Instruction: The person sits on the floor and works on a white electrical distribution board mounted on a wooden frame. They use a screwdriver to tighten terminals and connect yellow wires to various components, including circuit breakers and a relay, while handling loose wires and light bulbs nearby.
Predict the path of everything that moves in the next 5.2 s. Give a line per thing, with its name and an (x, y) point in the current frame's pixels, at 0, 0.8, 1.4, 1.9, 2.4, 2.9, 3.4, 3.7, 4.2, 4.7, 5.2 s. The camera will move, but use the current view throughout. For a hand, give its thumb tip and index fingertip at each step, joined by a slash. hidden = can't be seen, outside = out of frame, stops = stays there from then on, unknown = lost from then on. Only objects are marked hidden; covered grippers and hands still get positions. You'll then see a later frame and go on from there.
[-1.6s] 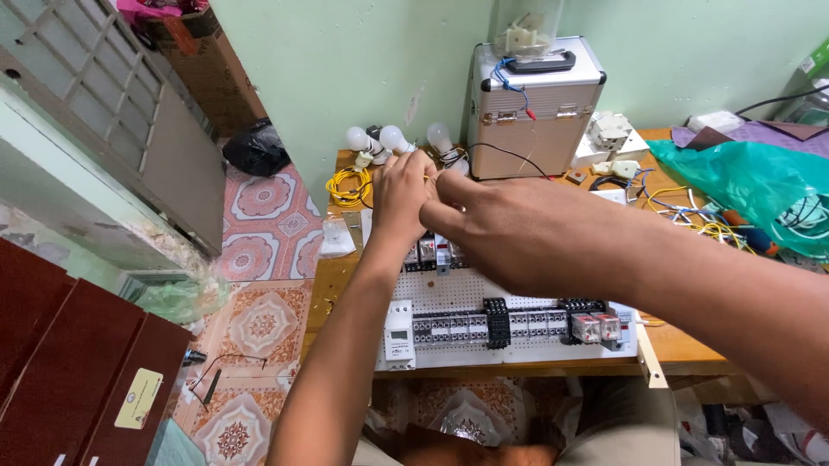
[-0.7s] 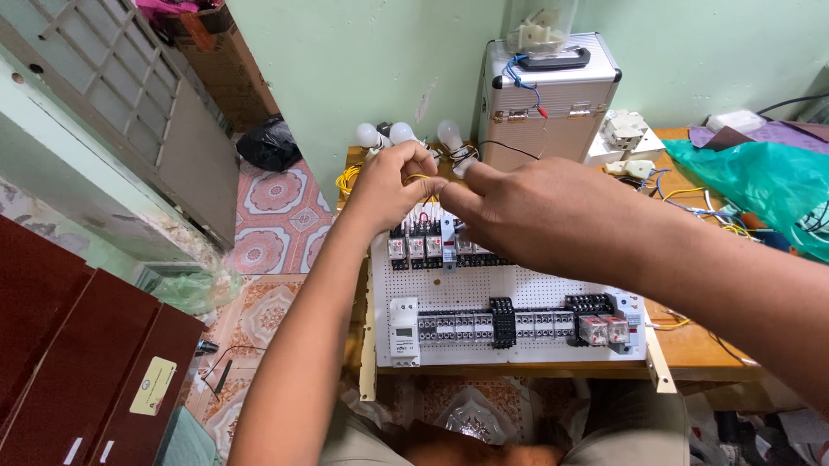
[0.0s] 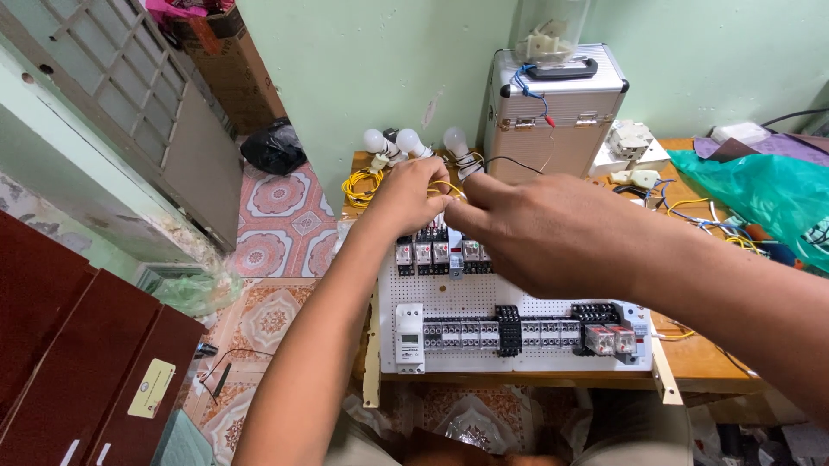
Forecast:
short yellow jumper wire: (444, 185) (444, 186) (440, 185) (442, 179) (444, 171) (440, 181) (436, 192) (445, 192) (409, 199) (416, 243) (437, 238)
yellow wire with white ferrules: hidden hidden hidden hidden (476, 156) (460, 155) (445, 153) (450, 149) (447, 183) stops
left hand: (445, 198)/(443, 189) (459, 199)/(460, 187) (450, 202)/(457, 199) (447, 211)/(447, 202) (451, 182)/(454, 175) (487, 147)/(479, 154) (431, 160)/(426, 155) (435, 161)/(440, 128) (405, 210)/(412, 197) (425, 242)/(432, 233) (426, 245)/(434, 237)
right hand: (499, 241)/(460, 216) (474, 233)/(494, 222) (474, 238)/(456, 222) (473, 245)/(414, 230) (470, 239)/(456, 226) (485, 234)/(469, 222) (499, 242)/(473, 241) (472, 232)/(456, 203) (479, 230)/(483, 224) (465, 235)/(457, 230) (470, 231)/(476, 226)

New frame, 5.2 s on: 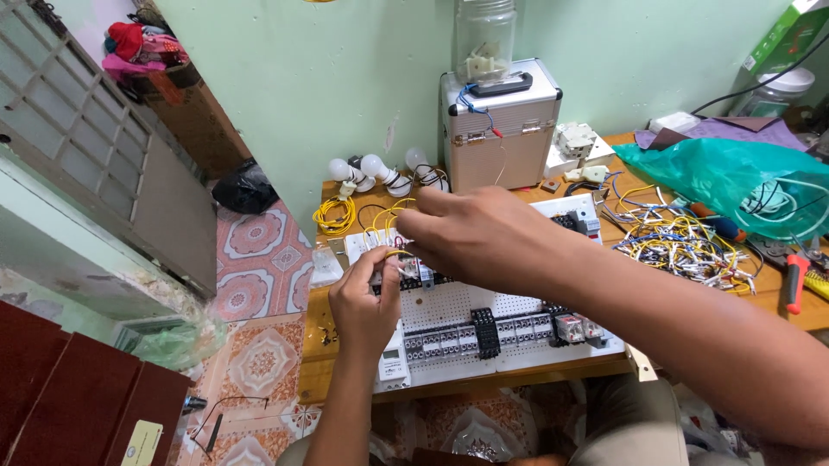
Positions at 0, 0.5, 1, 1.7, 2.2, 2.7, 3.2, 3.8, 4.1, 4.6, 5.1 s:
screwdriver with orange and blue handle: hidden (713, 406) (620, 453) (646, 465) (630, 323) (425, 242) (390, 237) (395, 239) hidden hidden hidden
left hand: (389, 260)/(396, 252) (400, 258)/(398, 246) (665, 273)/(684, 283) (566, 258)/(559, 232) (395, 236)/(400, 223) (385, 230)/(405, 235) (408, 221)/(417, 219) (402, 227)/(410, 217) (412, 221)/(407, 225) (405, 216)/(403, 197) (401, 217)/(399, 212)
right hand: (421, 241)/(426, 236) (749, 403)/(701, 393) (647, 449)/(628, 446) (658, 457)/(642, 452) (654, 345)/(659, 317) (429, 251)/(441, 241) (404, 253)/(422, 250) (375, 255)/(415, 220) (391, 259)/(381, 254) (416, 248)/(389, 240) (388, 244)/(385, 204)

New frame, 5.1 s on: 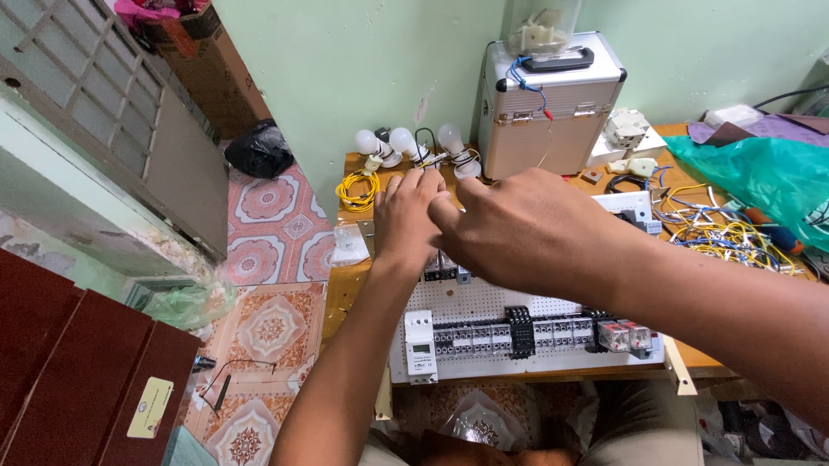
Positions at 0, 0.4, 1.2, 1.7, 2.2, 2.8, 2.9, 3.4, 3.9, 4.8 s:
left hand: (442, 202)/(440, 197) (440, 196)/(440, 191) (445, 193)/(443, 197) (439, 202)/(440, 194) (427, 198)/(435, 195) (443, 198)/(441, 195) (439, 202)/(442, 212) (433, 220)/(430, 189) (435, 207)/(433, 199) (435, 200)/(427, 194)
right hand: (443, 238)/(442, 192) (476, 232)/(449, 221) (481, 234)/(453, 218) (478, 234)/(459, 232) (469, 238)/(473, 227) (484, 240)/(454, 236) (483, 239)/(437, 229) (460, 242)/(438, 242) (444, 237)/(406, 215) (467, 247)/(453, 226)

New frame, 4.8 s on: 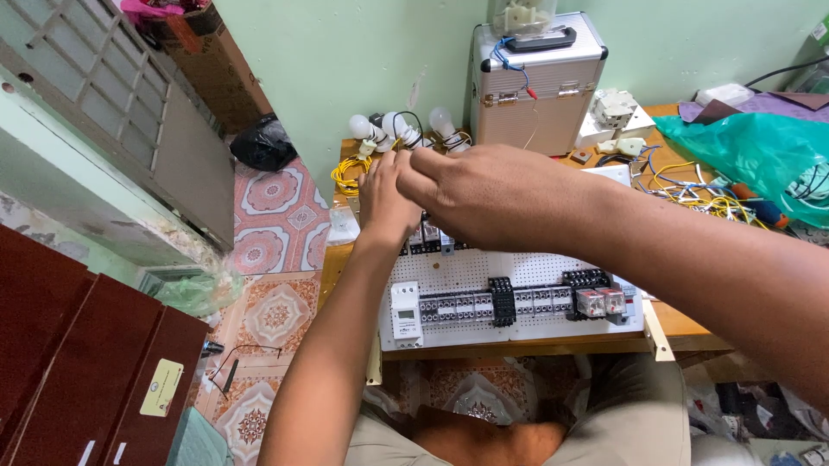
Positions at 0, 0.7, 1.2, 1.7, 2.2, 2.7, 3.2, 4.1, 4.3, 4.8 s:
yellow wire with white ferrules: hidden (397, 144) (412, 161) (416, 168) (418, 156) stops
left hand: (418, 177)/(411, 171) (419, 178)/(417, 177) (418, 167)/(419, 151) (407, 169)/(404, 157) (408, 200)/(420, 198) (422, 200)/(429, 196) (421, 201)/(429, 200) (427, 203)/(436, 204) (426, 203)/(435, 204) (418, 199)/(416, 211)
right hand: (434, 209)/(422, 190) (432, 203)/(421, 183) (435, 210)/(423, 198) (442, 200)/(421, 189) (435, 210)/(428, 199) (429, 212)/(443, 204) (439, 221)/(446, 211) (442, 220)/(451, 209) (443, 221)/(450, 212) (379, 236)/(400, 196)

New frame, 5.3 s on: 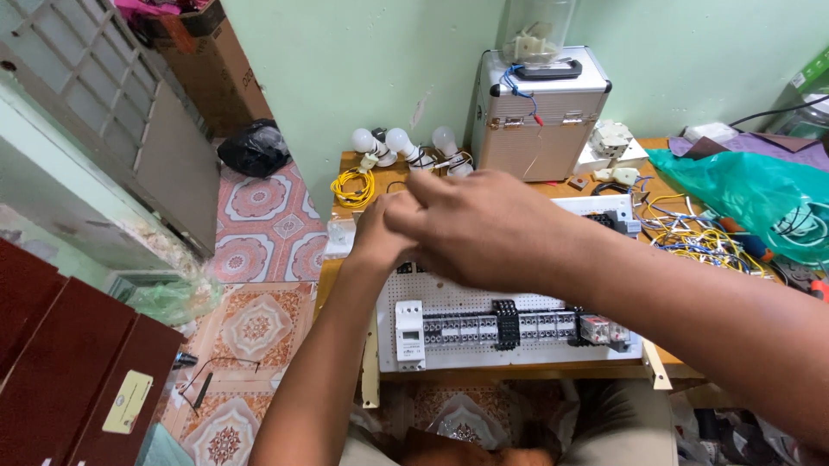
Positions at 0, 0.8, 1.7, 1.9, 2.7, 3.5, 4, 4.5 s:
left hand: (423, 218)/(423, 224) (419, 218)/(424, 208) (416, 208)/(419, 210) (421, 214)/(424, 205) (432, 210)/(430, 212) stops
right hand: (404, 252)/(402, 220) (443, 235)/(446, 220) (456, 228)/(442, 222) (422, 233)/(441, 209) (457, 240)/(455, 234) (432, 233)/(454, 234) (430, 232)/(457, 234) (441, 225)/(462, 229)

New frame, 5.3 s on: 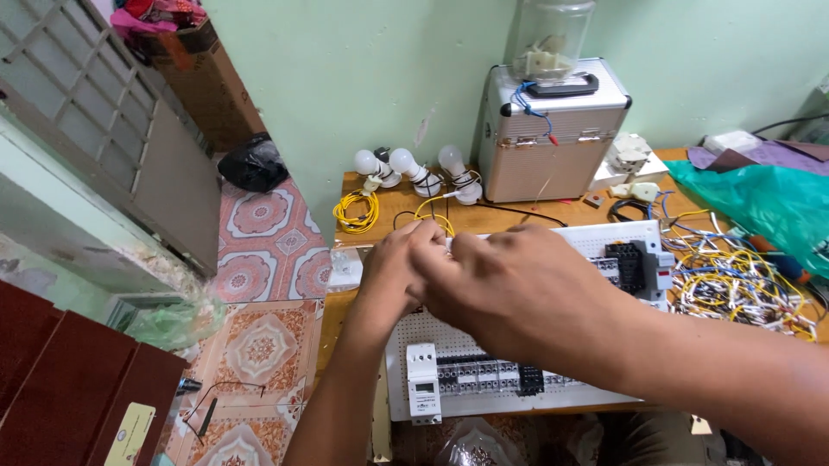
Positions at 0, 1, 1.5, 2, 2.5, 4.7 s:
yellow wire with white ferrules: (429, 202) (402, 214) stops
left hand: (440, 249)/(437, 253) (398, 303)/(387, 285) (447, 393)/(443, 385) (449, 395)/(445, 388) (451, 396)/(447, 389) (448, 383)/(438, 371)
right hand: (414, 293)/(424, 248) (460, 320)/(433, 294) (475, 295)/(441, 287) (466, 308)/(454, 291) (457, 303)/(457, 278) unknown

